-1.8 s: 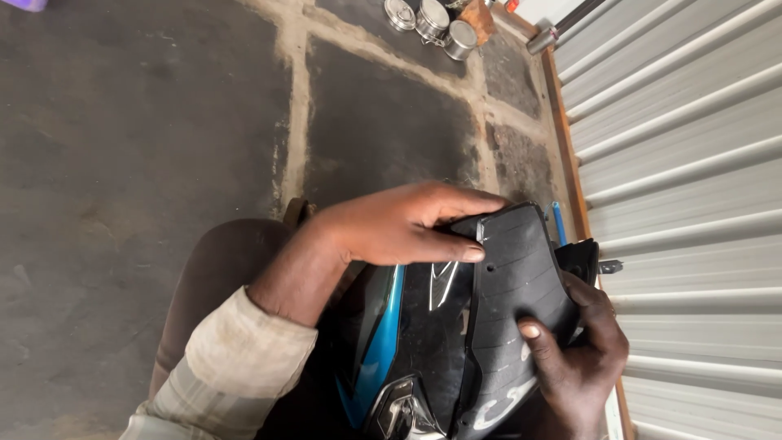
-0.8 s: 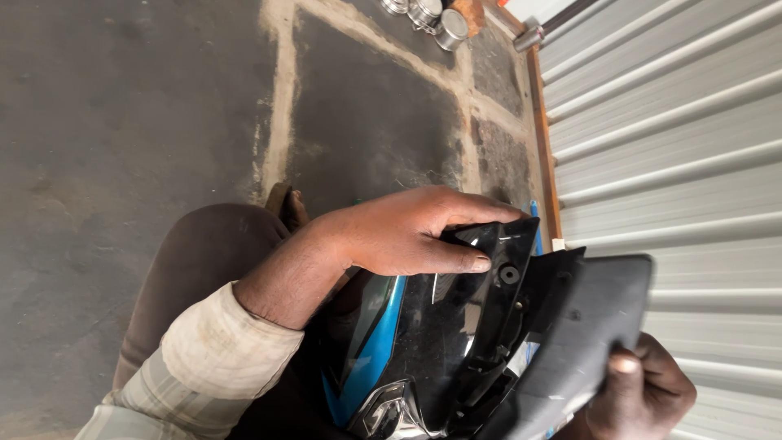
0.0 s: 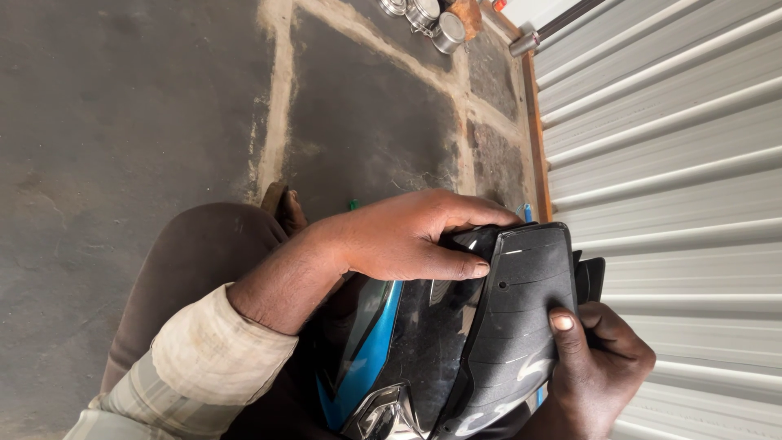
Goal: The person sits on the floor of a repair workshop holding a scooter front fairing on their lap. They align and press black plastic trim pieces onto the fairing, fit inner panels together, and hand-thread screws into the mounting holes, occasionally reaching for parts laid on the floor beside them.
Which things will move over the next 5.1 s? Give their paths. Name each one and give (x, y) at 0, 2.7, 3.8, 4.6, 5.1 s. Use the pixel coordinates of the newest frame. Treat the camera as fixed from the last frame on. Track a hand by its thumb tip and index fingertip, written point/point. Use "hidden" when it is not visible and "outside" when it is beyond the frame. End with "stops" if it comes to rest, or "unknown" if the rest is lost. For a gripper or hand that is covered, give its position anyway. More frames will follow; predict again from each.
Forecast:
black and blue scooter front fairing: (422, 342) (471, 377) (448, 367) stops
left hand: (485, 274)/(519, 226) (515, 336)/(490, 289) (501, 329)/(523, 262) (502, 339)/(523, 272) (499, 332)/(521, 268)
right hand: (557, 309)/(561, 323) (620, 434)/(611, 435) (524, 321)/(525, 301) (518, 326)/(504, 320) (536, 360)/(508, 319)

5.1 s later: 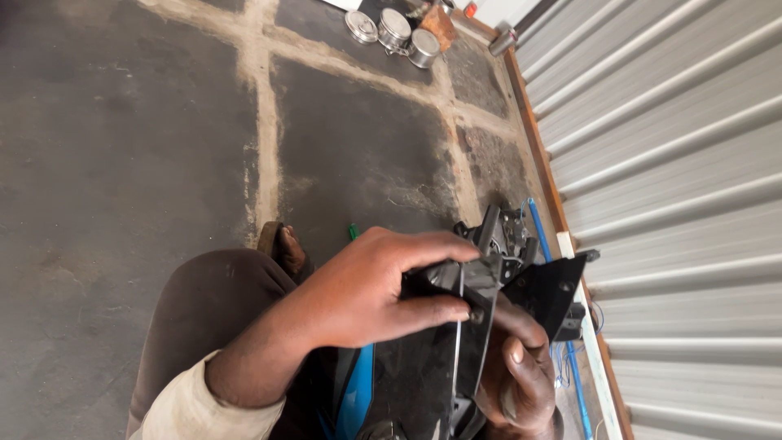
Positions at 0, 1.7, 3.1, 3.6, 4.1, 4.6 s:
black and blue scooter front fairing: (430, 361) (437, 336) hidden hidden hidden (455, 346)
left hand: (465, 320)/(478, 254) (440, 279)/(462, 232) unknown
right hand: (517, 342)/(485, 306) (497, 319)/(516, 289) outside outside outside outside

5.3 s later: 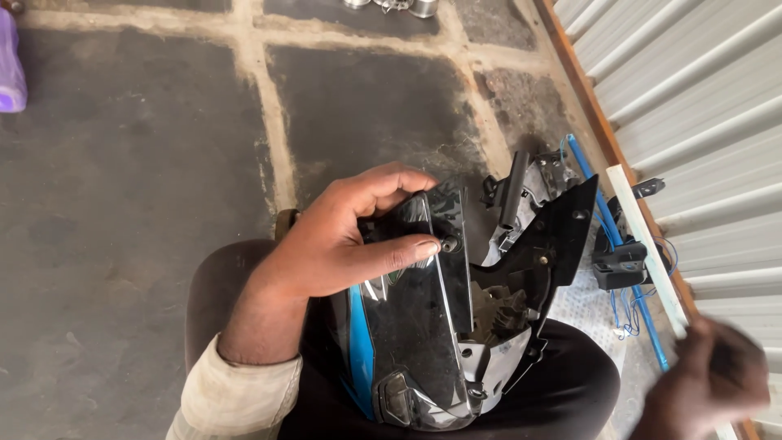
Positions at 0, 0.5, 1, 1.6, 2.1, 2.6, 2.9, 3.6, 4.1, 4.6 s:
black and blue scooter front fairing: (440, 312) (429, 324) (437, 327) (432, 326) (432, 331) (432, 332) (433, 334) (433, 331) (440, 333) (446, 338)
left hand: (431, 251)/(443, 198) (443, 269)/(443, 216) (446, 263)/(432, 232) (436, 260)/(432, 229) (437, 266)/(437, 232) (438, 269)/(435, 234) (440, 271)/(439, 236) (439, 270)/(439, 231) (427, 272)/(423, 229) (422, 271)/(421, 232)
right hand: (691, 332)/(689, 332) (466, 275)/(466, 241) (479, 274)/(475, 247) (484, 261)/(483, 238) (483, 270)/(486, 255) (478, 268)/(475, 254) (468, 270)/(462, 258) (474, 268)/(468, 259) (532, 274)/(506, 269) (563, 234)/(606, 215)

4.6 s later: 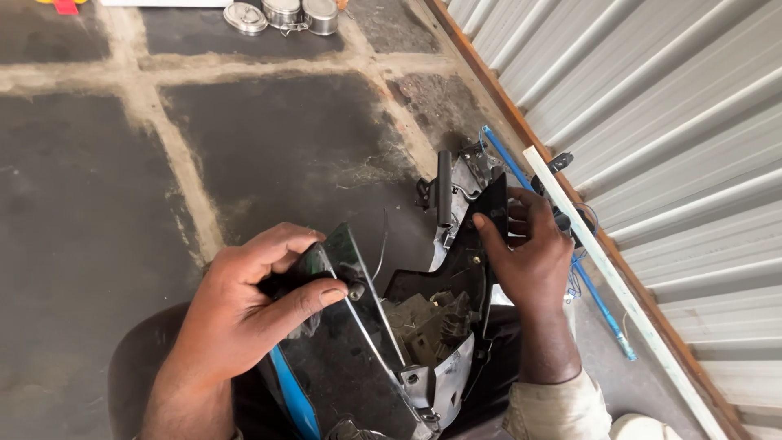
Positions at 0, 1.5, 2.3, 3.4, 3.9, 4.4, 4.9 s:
left hand: (339, 292)/(330, 254) (340, 295)/(332, 260) (356, 298)/(342, 259) (351, 298)/(336, 251) (350, 288)/(343, 247) (358, 293)/(343, 244) (344, 295)/(333, 250)
right hand: (478, 219)/(510, 192) (490, 220)/(495, 210) (499, 230)/(498, 224) (498, 215)/(505, 211) (494, 220)/(488, 210) (538, 232)/(504, 222) (516, 251)/(505, 229)

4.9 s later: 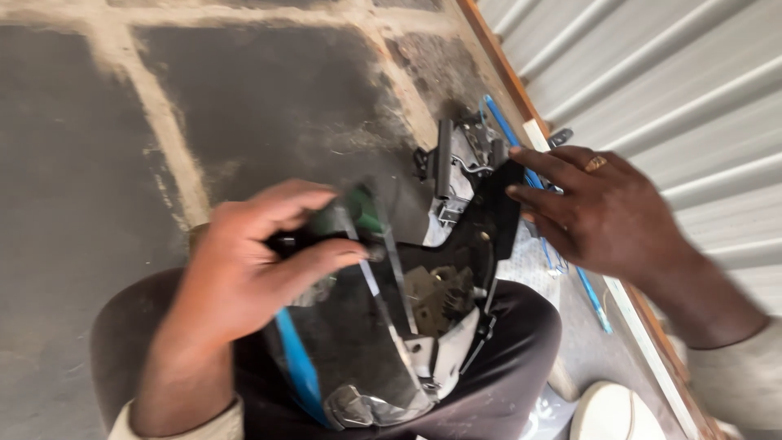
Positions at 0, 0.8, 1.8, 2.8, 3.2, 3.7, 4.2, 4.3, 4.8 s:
black and blue scooter front fairing: (391, 312) (394, 313) (394, 310) (373, 303) (375, 302) stops
left hand: (354, 259)/(344, 210) (312, 220)/(311, 184) (316, 232)/(314, 194) (319, 231)/(313, 200) (328, 233)/(322, 200) (325, 231)/(319, 199) (323, 230)/(311, 190) stops
right hand: (527, 221)/(517, 198) (479, 335)/(484, 314) (510, 309)/(505, 302) (474, 316)/(463, 305) (484, 331)/(466, 319) (475, 334)/(467, 319) (470, 321)/(474, 311) (469, 320)/(473, 310) (481, 326)/(469, 307)

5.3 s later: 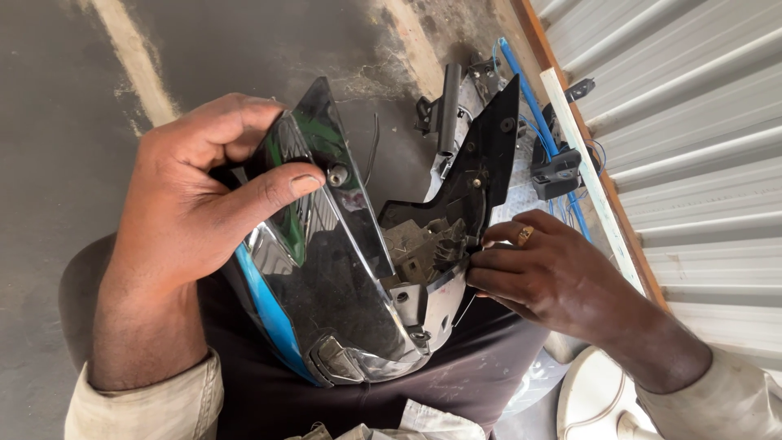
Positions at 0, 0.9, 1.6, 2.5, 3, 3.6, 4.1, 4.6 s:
left hand: (311, 176)/(303, 130) (303, 173)/(297, 127) (305, 180)/(299, 137) (308, 183)/(302, 145) (309, 174)/(298, 134) (306, 179)/(295, 143) stops
right hand: (483, 296)/(467, 276) (477, 284)/(485, 265) (477, 293)/(485, 282) (474, 302)/(484, 287) (479, 291)/(484, 275) (464, 332)/(454, 312) (450, 323)/(450, 317) (448, 333)/(448, 321)

